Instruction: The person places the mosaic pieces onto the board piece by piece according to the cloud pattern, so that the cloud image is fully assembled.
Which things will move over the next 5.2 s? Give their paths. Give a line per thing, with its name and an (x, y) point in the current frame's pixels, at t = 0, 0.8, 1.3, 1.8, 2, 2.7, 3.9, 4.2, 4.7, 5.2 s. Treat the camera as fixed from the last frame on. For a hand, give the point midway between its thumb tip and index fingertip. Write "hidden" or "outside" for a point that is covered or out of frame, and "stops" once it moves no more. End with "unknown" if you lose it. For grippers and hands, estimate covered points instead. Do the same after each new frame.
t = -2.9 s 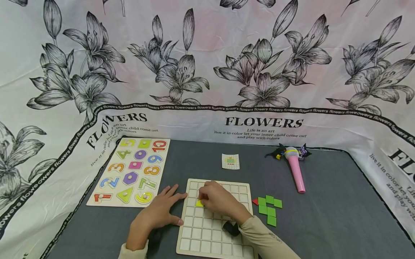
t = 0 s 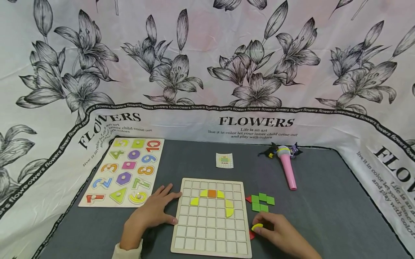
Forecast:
yellow quarter-circle tile: (257, 227) (235, 214) (220, 211) (207, 208) (202, 207) (194, 209) stops
right hand: (255, 226) (236, 208) (221, 205) (208, 203) (204, 203) (195, 205) (201, 207) (209, 205) (230, 198) (248, 192)

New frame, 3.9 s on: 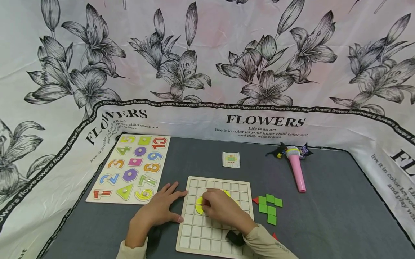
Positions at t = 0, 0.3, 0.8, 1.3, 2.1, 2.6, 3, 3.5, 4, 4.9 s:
green square tile: (263, 200) (263, 200) hidden hidden (262, 200) (263, 198) (253, 198) (238, 198) (222, 198) (209, 200)
right hand: (206, 207) (215, 205) (236, 199) (255, 194) (262, 200) (263, 195) (255, 194) (242, 195) (227, 196) (214, 198)

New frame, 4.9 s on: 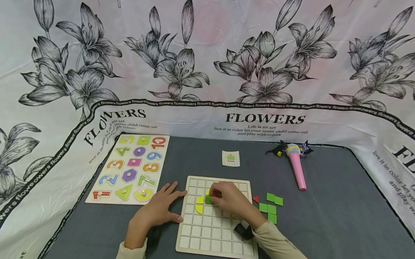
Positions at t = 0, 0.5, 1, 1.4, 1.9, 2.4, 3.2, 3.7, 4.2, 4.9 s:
green square tile: (270, 197) (270, 197) (270, 197) (270, 197) hidden hidden (270, 197) (271, 197) (270, 195) (247, 194)
right hand: (213, 198) (213, 198) (212, 200) (217, 196) (240, 191) (260, 191) (272, 195) (271, 197) (270, 194) (250, 192)

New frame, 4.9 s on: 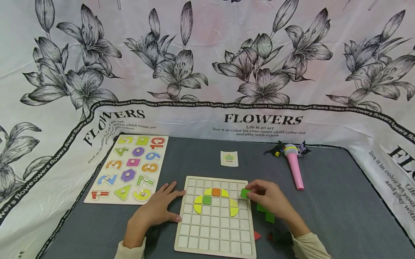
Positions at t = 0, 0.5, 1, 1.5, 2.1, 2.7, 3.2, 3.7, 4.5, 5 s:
green square tile: (245, 194) (230, 195) (218, 198) (215, 201) stops
right hand: (248, 191) (234, 193) (224, 196) (220, 198) (220, 199) (223, 198) (238, 192) (255, 192) (277, 197) (280, 201)

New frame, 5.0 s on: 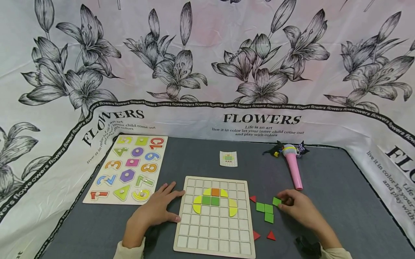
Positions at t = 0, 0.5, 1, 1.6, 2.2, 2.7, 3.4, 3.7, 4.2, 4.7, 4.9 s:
green square tile: (277, 201) (276, 201) (259, 196) (239, 197) (228, 200) (223, 202) stops
right hand: (279, 200) (279, 199) (262, 194) (244, 195) (232, 196) (228, 199) (229, 199) (231, 198) (243, 195) (257, 198) (260, 202)

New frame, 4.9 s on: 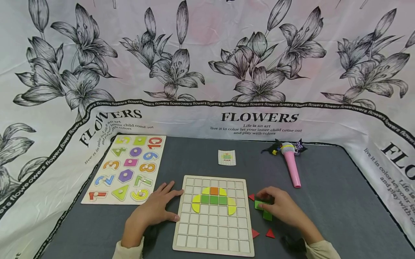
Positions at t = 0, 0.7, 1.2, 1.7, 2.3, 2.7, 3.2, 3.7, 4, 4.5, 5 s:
green square tile: (258, 205) (257, 205) (245, 205) (226, 206) (210, 207) (206, 208) stops
right hand: (258, 200) (259, 202) (247, 201) (229, 202) (213, 203) (210, 204) (207, 204) (207, 207) (210, 206) (228, 201) (248, 198)

